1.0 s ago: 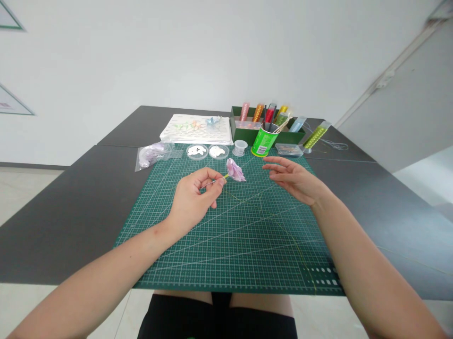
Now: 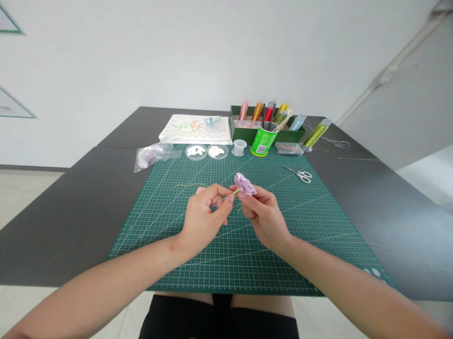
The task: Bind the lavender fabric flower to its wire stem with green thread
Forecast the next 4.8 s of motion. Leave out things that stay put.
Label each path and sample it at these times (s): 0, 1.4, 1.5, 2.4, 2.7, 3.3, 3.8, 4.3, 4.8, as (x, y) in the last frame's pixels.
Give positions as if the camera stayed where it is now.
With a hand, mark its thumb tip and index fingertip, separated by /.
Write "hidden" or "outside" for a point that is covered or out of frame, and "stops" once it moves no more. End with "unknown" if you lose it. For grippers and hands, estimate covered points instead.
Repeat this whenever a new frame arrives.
lavender fabric flower on wire stem: (244, 185) (244, 183) (243, 182) (255, 212) (259, 213) (242, 185) (243, 184) (240, 180) (232, 172)
green thread: (236, 193) (238, 192) (238, 192) (247, 200) (243, 193) (237, 203) (239, 208) (250, 204) (234, 194)
left hand: (232, 194)/(233, 204) (242, 196)/(241, 200) (239, 194)/(238, 198) (239, 214)/(243, 222) (244, 214)/(245, 220) (231, 193)/(232, 196) (230, 192)/(233, 192) (230, 189)/(232, 191) (224, 183)/(225, 182)
right hand: (237, 192)/(232, 193) (238, 191)/(234, 193) (238, 189)/(236, 193) (254, 195)/(247, 198) (247, 187)/(237, 187) (246, 207)/(236, 210) (247, 210)/(238, 216) (250, 176)/(247, 167) (241, 198)/(234, 201)

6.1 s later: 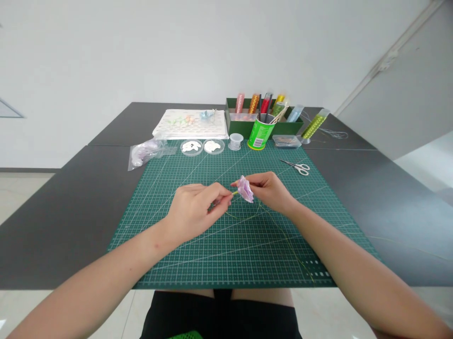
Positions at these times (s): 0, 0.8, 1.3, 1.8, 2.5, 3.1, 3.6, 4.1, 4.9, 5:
lavender fabric flower on wire stem: (244, 189) (227, 170) (245, 204) (254, 210) (232, 173) (233, 178) (254, 214) (252, 199) (241, 183) (241, 181)
green thread: (234, 188) (239, 210) (248, 203) (234, 191) (230, 196) (239, 221) (240, 192) (238, 198) (235, 208) (236, 204)
left hand: (228, 196)/(228, 200) (214, 179)/(214, 183) (233, 204)/(226, 210) (235, 210)/(231, 215) (220, 184)/(217, 190) (219, 187)/(217, 192) (236, 216)/(234, 220) (230, 204)/(229, 209) (227, 193)/(228, 197) (227, 191)/(228, 196)
right hand: (235, 186)/(230, 189) (247, 215)/(241, 217) (257, 204)/(248, 205) (235, 186)/(230, 188) (236, 199)/(229, 199) (252, 229)/(240, 228) (255, 187)/(237, 191) unknown

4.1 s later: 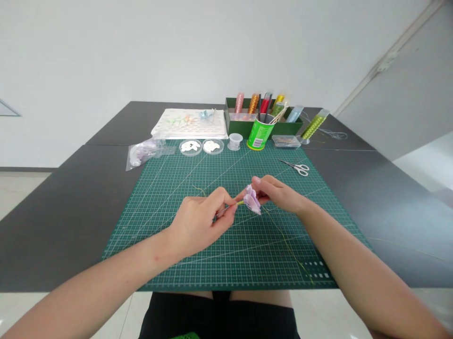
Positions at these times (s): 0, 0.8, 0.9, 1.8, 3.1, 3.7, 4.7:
lavender fabric flower on wire stem: (251, 200) (240, 183) (240, 181) (232, 174) (260, 218) (234, 176) (259, 218)
green thread: (237, 199) (235, 209) (235, 205) (224, 188) (235, 196) (230, 217) (235, 197)
left hand: (230, 204)/(229, 210) (227, 193)/(228, 198) (226, 191)/(228, 197) (218, 185)/(221, 190) (240, 220)/(239, 228) (218, 186)/(217, 191) (241, 219)/(238, 223)

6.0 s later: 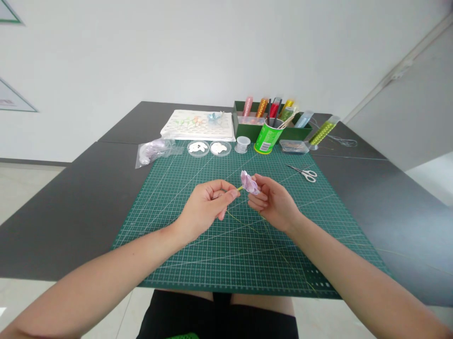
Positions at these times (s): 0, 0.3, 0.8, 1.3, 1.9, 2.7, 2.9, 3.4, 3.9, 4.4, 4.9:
lavender fabric flower on wire stem: (248, 184) (246, 181) (251, 184) (267, 210) (267, 205) (282, 168) (274, 185) (286, 202) (248, 132) (243, 131) (245, 137)
green thread: (248, 196) (264, 180) (282, 212) (252, 217) (252, 214) (281, 222) hidden (251, 139) (227, 174) (242, 187) (271, 214)
left hand: (241, 191)/(237, 199) (239, 189)/(235, 197) (245, 193)/(238, 200) (250, 216)/(247, 223) (250, 215)/(251, 221) (256, 173)/(247, 189) (248, 188)/(245, 204) (251, 202)/(248, 221) (224, 144)/(224, 158) (217, 140)/(219, 150) (226, 149)/(223, 160)
right hand: (252, 175)/(255, 187) (260, 167)/(267, 175) (322, 201)/(316, 194) (255, 219)/(242, 200) (255, 209)/(249, 213) (342, 259)/(297, 261) unknown

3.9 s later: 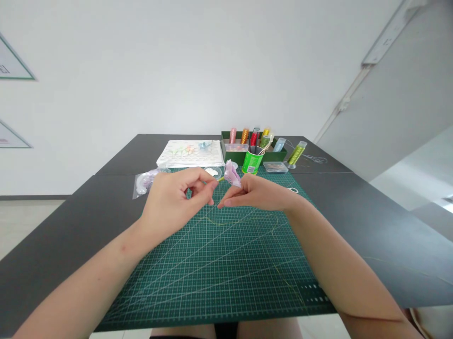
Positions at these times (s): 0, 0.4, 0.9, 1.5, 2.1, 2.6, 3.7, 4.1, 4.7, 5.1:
lavender fabric flower on wire stem: (231, 173) (227, 170) (229, 175) (230, 177) (263, 238) (252, 199) (248, 197) (257, 213) (254, 206) (268, 226)
green thread: (219, 203) (231, 215) (252, 237) (257, 242) (244, 187) (234, 200) (249, 204) (244, 190) (259, 229) (242, 191)
left hand: (214, 184)/(215, 193) (209, 179)/(211, 185) (216, 185)/(215, 193) (220, 187)/(216, 194) (244, 239)/(242, 252) (231, 207)/(232, 218) (228, 202)/(226, 210) (236, 215)/(233, 223) (233, 211)/(229, 219) (243, 229)/(243, 230)
right hand: (222, 206)/(220, 210) (238, 220)/(234, 228) (266, 252)/(279, 266) (282, 262)/(281, 289) (241, 170)/(237, 170) (234, 201)/(231, 203) (260, 213)/(244, 211) (252, 193)/(236, 190) (280, 238)/(256, 238) (246, 188)/(234, 188)

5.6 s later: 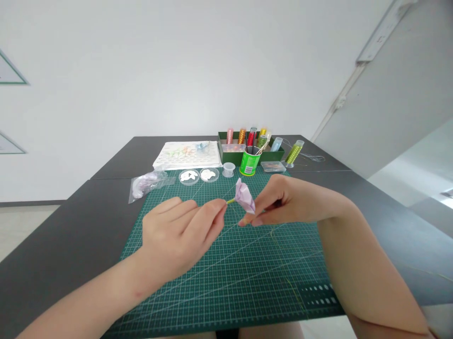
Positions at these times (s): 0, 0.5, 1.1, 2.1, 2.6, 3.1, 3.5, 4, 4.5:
lavender fabric flower on wire stem: (243, 197) (241, 195) (232, 185) (263, 224) (231, 179) (227, 178) (219, 169) (222, 171) (214, 164)
green thread: (240, 221) (242, 224) (240, 217) (232, 194) (222, 213) (224, 216) (235, 170) (237, 219) (212, 188)
left hand: (220, 208)/(222, 208) (219, 204)/(220, 205) (214, 193)/(215, 199) (234, 227)/(233, 231) (207, 191)/(210, 192) (210, 189)/(217, 189) (203, 184)/(214, 186) (204, 185)/(215, 187) (201, 179)/(208, 179)
right hand: (252, 226)/(240, 229) (252, 230)/(243, 231) (249, 223)/(246, 227) (228, 184)/(227, 187) (225, 220)/(225, 222) (226, 220)/(226, 224) (236, 161)/(237, 174) (238, 167)/(226, 159) (218, 196)/(209, 195)

